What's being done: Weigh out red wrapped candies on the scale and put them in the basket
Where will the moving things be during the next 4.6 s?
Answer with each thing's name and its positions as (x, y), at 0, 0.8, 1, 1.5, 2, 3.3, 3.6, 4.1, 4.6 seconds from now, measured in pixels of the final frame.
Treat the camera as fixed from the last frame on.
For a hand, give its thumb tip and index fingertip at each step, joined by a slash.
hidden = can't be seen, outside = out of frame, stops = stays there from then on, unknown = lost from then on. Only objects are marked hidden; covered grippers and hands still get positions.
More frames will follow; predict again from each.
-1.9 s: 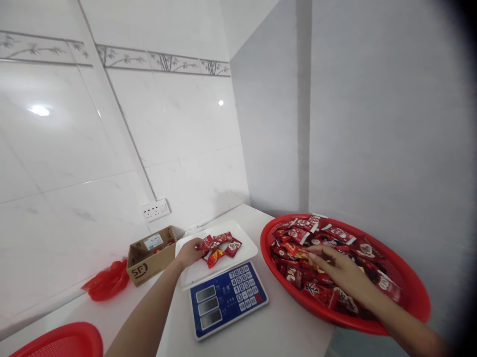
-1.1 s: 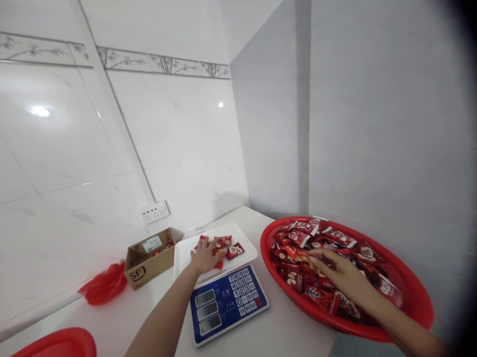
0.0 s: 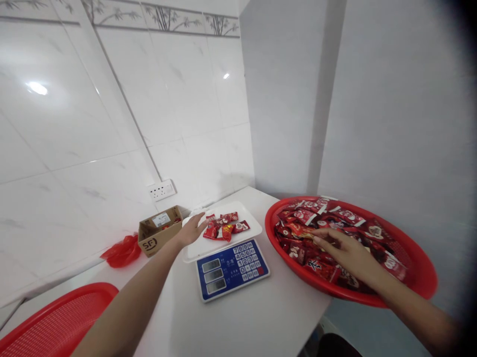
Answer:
left hand: (209, 220)/(206, 213) (145, 283)/(145, 267) (154, 276)/(153, 260) (190, 243)/(192, 235) (228, 235)/(230, 223) (218, 226)/(215, 218) (225, 222)/(219, 213) (238, 229)/(234, 218) unknown
right hand: (312, 237)/(308, 233) (312, 240)/(308, 236) (311, 240)/(308, 236) (311, 239)/(308, 236) (312, 240)/(308, 236) (305, 267)/(299, 246) (305, 266)/(299, 247) stops

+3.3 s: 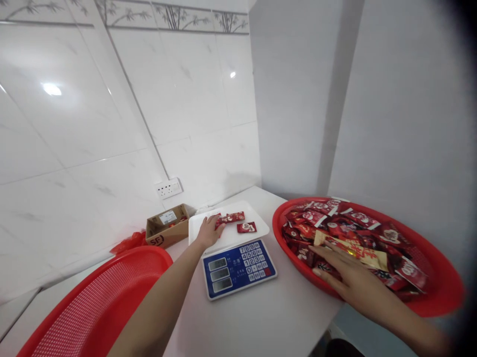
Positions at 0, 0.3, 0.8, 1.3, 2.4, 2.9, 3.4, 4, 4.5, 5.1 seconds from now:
bunch of red wrapped candies: hidden hidden hidden (226, 228) (226, 228) (230, 226) (225, 227) (225, 227) (229, 226) (234, 220)
left hand: (224, 225)/(222, 217) (232, 221)/(225, 212) (245, 228)/(240, 217) unknown

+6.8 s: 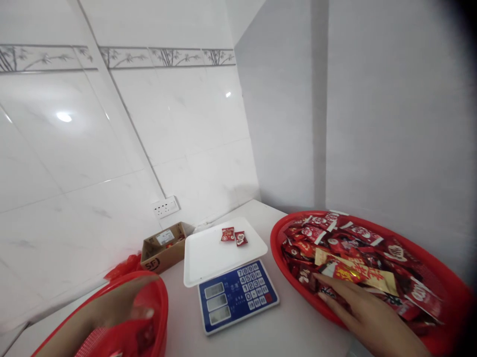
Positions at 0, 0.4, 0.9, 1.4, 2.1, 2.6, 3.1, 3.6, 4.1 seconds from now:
pair of dark red wrapped candies: (234, 236) (237, 236) (218, 243) hidden hidden hidden hidden hidden hidden
two small red candy packets: hidden hidden hidden hidden (304, 252) (264, 262) (209, 252) (208, 258) (197, 266)
left hand: (150, 308)/(161, 280) (243, 237)/(234, 226) (214, 244)/(221, 243) (161, 302)/(165, 283) (279, 264)/(276, 250) (277, 247)/(272, 242) (223, 245)/(215, 242) (213, 250)/(203, 238) (241, 251)/(235, 237)
right hand: (321, 293)/(311, 275) (322, 292)/(312, 276) (323, 292)/(312, 277) (318, 283)/(300, 263) (299, 246)/(292, 235) (279, 262)/(267, 227) (308, 245)/(301, 231) (325, 254)/(314, 245) (311, 260)/(301, 243)

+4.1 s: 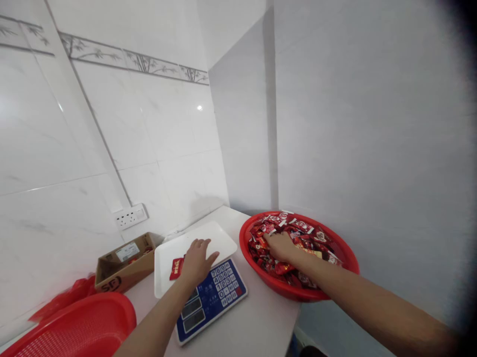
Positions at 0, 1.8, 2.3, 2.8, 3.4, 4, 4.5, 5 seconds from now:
plain red candy packet: hidden (233, 245) (208, 244) stops
small orange-red candy: hidden hidden hidden hidden hidden hidden (263, 236) (232, 235)
left hand: (216, 252)/(210, 240) (190, 257)/(190, 249) (185, 272)/(184, 261) (182, 261)/(179, 252) (193, 251)/(191, 244) (202, 250)/(201, 243) (214, 250)/(216, 244) (236, 239)/(235, 233)
right hand: (271, 252)/(264, 240) (236, 243)/(231, 241) (251, 285)/(240, 264) (263, 295)/(252, 267) (268, 273)/(259, 261) (259, 262)/(252, 246) (264, 238)/(266, 243) (250, 242)/(246, 240)

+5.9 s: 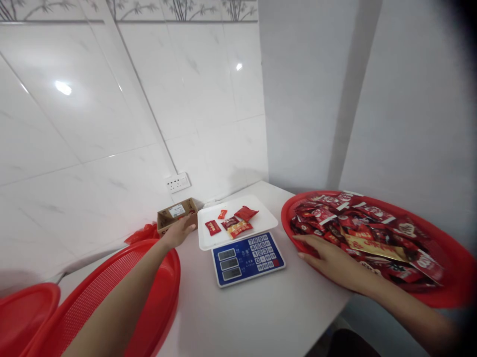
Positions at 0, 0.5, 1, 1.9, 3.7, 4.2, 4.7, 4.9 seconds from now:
red and gold snack packet: (238, 228) (238, 228) (238, 228) (242, 211) hidden hidden hidden hidden
small orange-red candy: (222, 214) (222, 214) (222, 214) (222, 214) (222, 214) (201, 221) hidden hidden
left hand: (194, 225)/(192, 216) (207, 226)/(203, 218) (227, 221)/(218, 211) (252, 219)/(252, 211) (224, 219)/(227, 213) (203, 223)/(208, 221) (193, 258)/(196, 248) (227, 251)/(231, 244)
right hand: (299, 251)/(291, 237) (300, 252)/(291, 238) (300, 252)/(291, 237) (300, 251)/(291, 236) (301, 252)/(291, 237) (303, 246)/(293, 234) (307, 223)/(299, 206) (308, 219)/(297, 211)

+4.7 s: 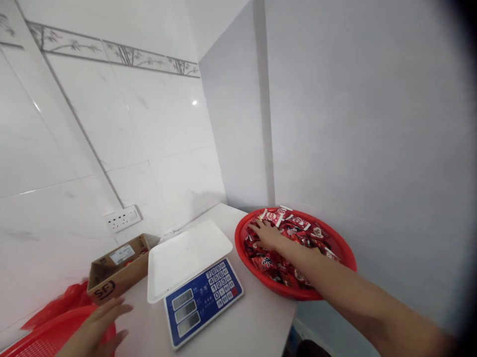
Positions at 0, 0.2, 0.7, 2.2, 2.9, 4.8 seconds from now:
handful of red candy packets: hidden (255, 228) (254, 231) (185, 256) (183, 255) (180, 262)
left hand: (135, 322)/(141, 306) (177, 299)/(184, 287) (249, 235)/(244, 230) (153, 266)/(152, 259) (140, 322)/(145, 315) (128, 346)/(133, 344)
right hand: (257, 242)/(249, 227) (257, 238)/(248, 232) (254, 223)/(250, 221) (189, 237)/(190, 234) (186, 231)/(190, 236) (242, 251)/(234, 242)

